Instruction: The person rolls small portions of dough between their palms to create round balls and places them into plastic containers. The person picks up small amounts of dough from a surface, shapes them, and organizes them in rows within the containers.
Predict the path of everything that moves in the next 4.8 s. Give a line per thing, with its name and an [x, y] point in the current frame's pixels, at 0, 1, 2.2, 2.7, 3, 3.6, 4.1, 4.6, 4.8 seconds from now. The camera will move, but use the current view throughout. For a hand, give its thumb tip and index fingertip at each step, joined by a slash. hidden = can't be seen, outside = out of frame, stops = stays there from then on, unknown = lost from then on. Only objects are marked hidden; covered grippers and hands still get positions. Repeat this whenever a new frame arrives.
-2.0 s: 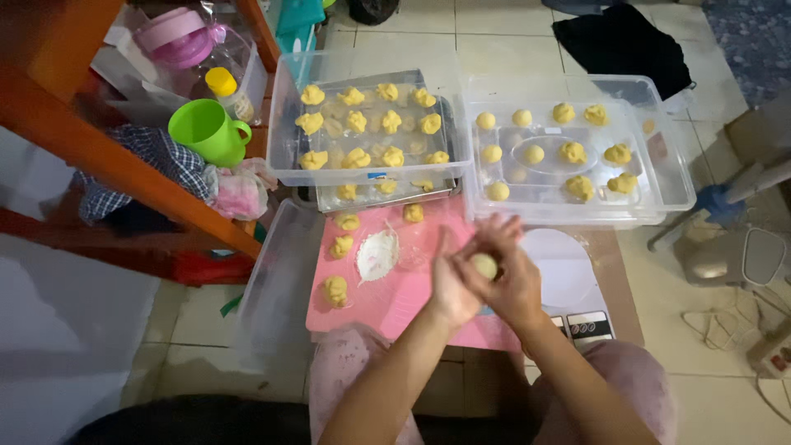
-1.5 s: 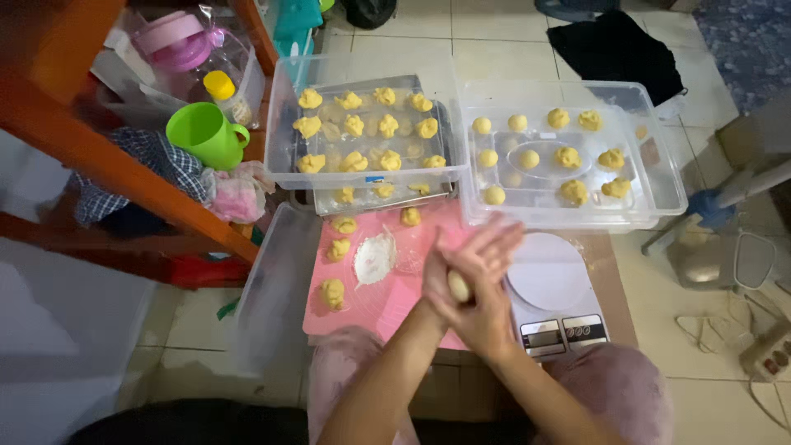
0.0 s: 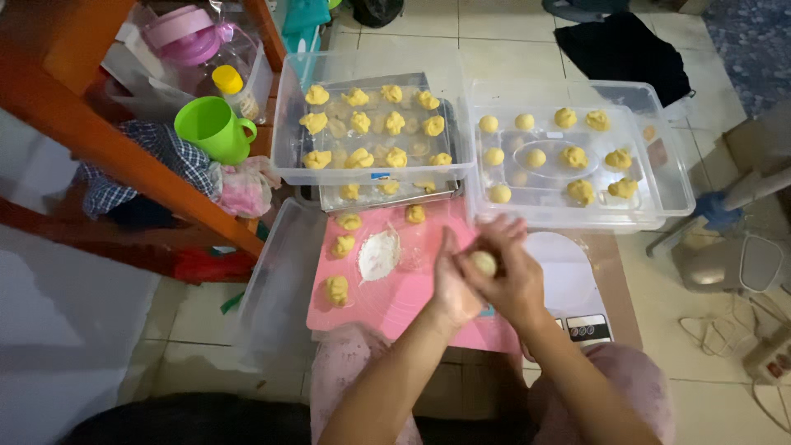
yellow dough ball: [483, 263] [488, 263] [466, 289] [485, 269] [483, 274] [476, 278] [466, 284] [481, 269] [466, 287]
left hand: [443, 230]/[500, 217] [441, 226]/[505, 213] [426, 228]/[492, 209] [432, 229]/[492, 210] [439, 231]/[500, 216] [432, 229]/[495, 211] [442, 227]/[504, 213] [442, 227]/[500, 213] [433, 223]/[496, 209]
right hand: [451, 283]/[468, 246] [452, 266]/[483, 233] [444, 293]/[465, 257] [450, 272]/[471, 241] [451, 281]/[474, 246] [445, 279]/[471, 240] [443, 280]/[463, 248] [448, 287]/[463, 257] [442, 291]/[460, 257]

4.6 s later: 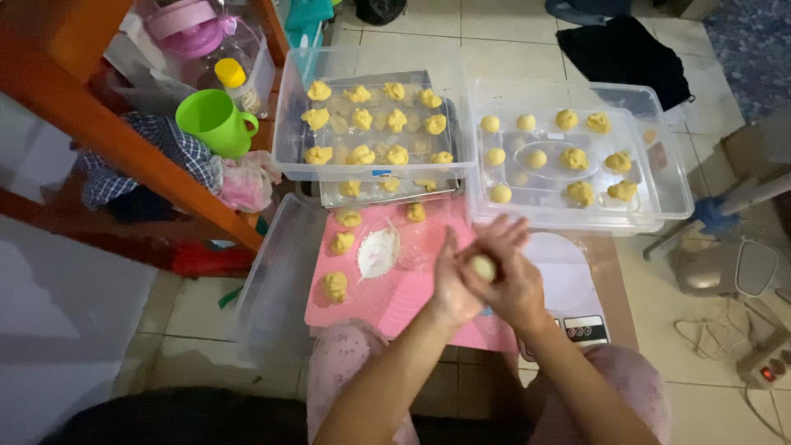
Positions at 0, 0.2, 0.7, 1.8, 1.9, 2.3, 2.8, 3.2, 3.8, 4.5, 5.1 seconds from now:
yellow dough ball: [482, 268] [467, 286] [478, 264] [461, 286] [479, 267] [474, 268] [471, 271] [477, 255] [457, 263] [494, 244] [492, 249]
left hand: [444, 226]/[503, 213] [435, 221]/[498, 209] [447, 221]/[511, 204] [431, 216]/[492, 204] [433, 215]/[491, 207] [435, 222]/[499, 207] [427, 220]/[480, 202] [435, 221]/[489, 203] [420, 211]/[477, 196] [481, 222]/[493, 233] [480, 225]/[496, 240]
right hand: [449, 286]/[465, 256] [443, 289]/[462, 256] [447, 274]/[469, 236] [443, 278]/[458, 251] [448, 271]/[466, 242] [441, 271]/[461, 236] [447, 273]/[463, 239] [445, 264]/[459, 230] [500, 244]/[530, 202] [488, 257]/[497, 224] [499, 244]/[494, 225]

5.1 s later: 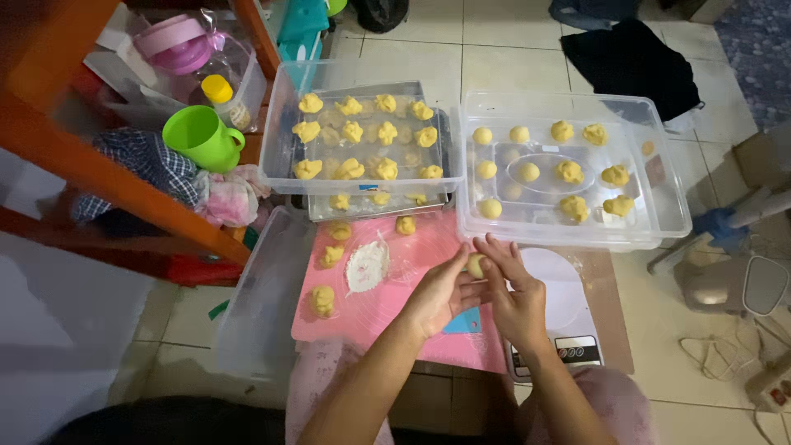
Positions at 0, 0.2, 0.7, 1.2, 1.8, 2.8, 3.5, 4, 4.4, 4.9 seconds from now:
yellow dough ball: [477, 266] [478, 265] [483, 262] [482, 260] [481, 260] [479, 256] [485, 249] [405, 266] [364, 274] [374, 266]
left hand: [466, 241]/[484, 256] [473, 245]/[484, 250] [474, 247]/[487, 240] [470, 249]/[481, 238] [472, 241]/[490, 245] [472, 243]/[484, 233] [474, 243]/[480, 231] [467, 237]/[438, 223] [490, 256]/[471, 228] [457, 245]/[440, 225]
right hand: [483, 262]/[477, 242] [492, 259]/[481, 247] [489, 257]/[488, 241] [489, 260]/[485, 239] [502, 254]/[492, 245] [484, 255]/[491, 251] [496, 250]/[490, 247] [457, 251]/[458, 245] [374, 277]/[371, 273] [408, 258]/[403, 249]

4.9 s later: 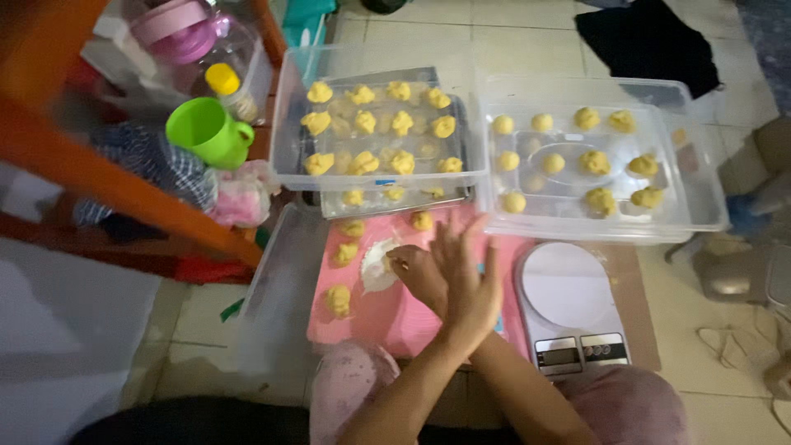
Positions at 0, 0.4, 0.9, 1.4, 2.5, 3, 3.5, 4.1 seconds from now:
yellow dough ball: [391, 262] [552, 192] [557, 206] [556, 214] stops
left hand: [478, 240]/[459, 219] [457, 231]/[456, 207] [466, 231]/[478, 222] [471, 234]/[483, 226] [460, 243]/[496, 234] [452, 244]/[494, 238] [448, 240]/[496, 235] [436, 232]/[491, 231]
right hand: [423, 251]/[417, 242] [545, 197]/[544, 178] [549, 202]/[553, 196] [578, 201]/[583, 188] [465, 279]/[459, 274] [471, 275]/[465, 261] [461, 283]/[466, 269] [462, 273]/[468, 264]

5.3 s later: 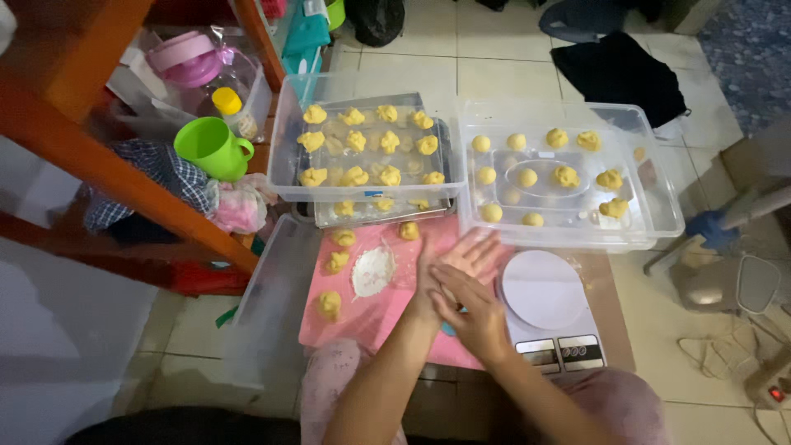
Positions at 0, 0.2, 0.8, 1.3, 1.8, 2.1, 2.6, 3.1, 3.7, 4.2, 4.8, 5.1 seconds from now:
yellow dough ball: hidden hidden [470, 260] [444, 283] [451, 266] [454, 265] [451, 265] [443, 284] [449, 275] [450, 273] [445, 285] [442, 290]
left hand: [427, 229]/[488, 233] [441, 233]/[500, 236] [405, 227]/[464, 211] [412, 215]/[458, 213] [427, 215]/[477, 219] [428, 228]/[476, 221] [418, 229]/[470, 218] [416, 229]/[459, 220] [413, 222]/[462, 218] [412, 229]/[453, 222] [411, 229]/[467, 217] [407, 235]/[462, 214]
right hand: [444, 282]/[447, 270] [451, 274]/[456, 260] [439, 271]/[457, 244] [431, 276]/[453, 244] [414, 282]/[431, 242] [417, 266]/[439, 228] [424, 279]/[445, 241] [418, 277]/[439, 245] [422, 280]/[460, 241] [415, 291]/[439, 251] [420, 290]/[442, 246] [422, 284]/[442, 251]

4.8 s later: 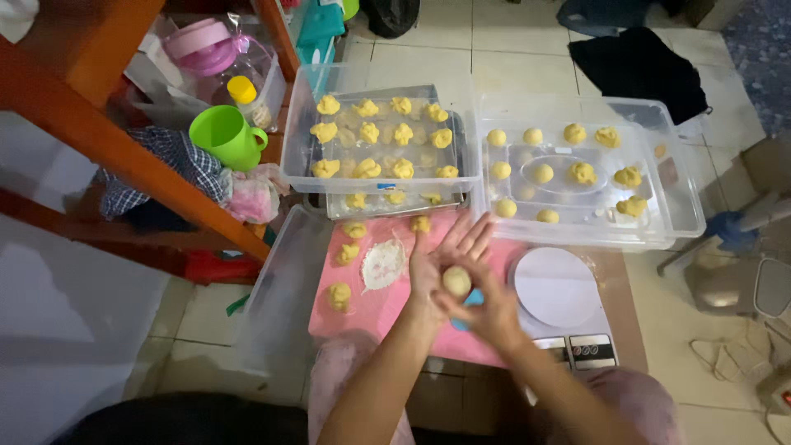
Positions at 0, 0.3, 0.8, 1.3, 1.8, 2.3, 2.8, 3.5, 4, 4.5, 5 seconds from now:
yellow dough ball: [456, 281] [453, 286] [468, 263] [459, 281] [469, 274] [464, 288] [484, 273] [469, 274] [466, 273] [457, 288] [474, 268]
left hand: [424, 224]/[480, 212] [419, 230]/[475, 209] [426, 222]/[481, 210] [423, 221]/[474, 211] [435, 230]/[496, 219] [433, 229]/[486, 220] [445, 237]/[498, 226] [445, 232]/[499, 222] [432, 231]/[490, 219] [432, 228]/[490, 216] [444, 227]/[493, 222]
right hand: [431, 286]/[455, 242] [433, 280]/[454, 246] [431, 266]/[450, 227] [434, 281]/[453, 249] [435, 274]/[454, 237] [448, 290]/[461, 258] [438, 288]/[456, 255] [439, 291]/[455, 257] [437, 290]/[456, 255] [433, 286]/[449, 255] [447, 287]/[460, 254]

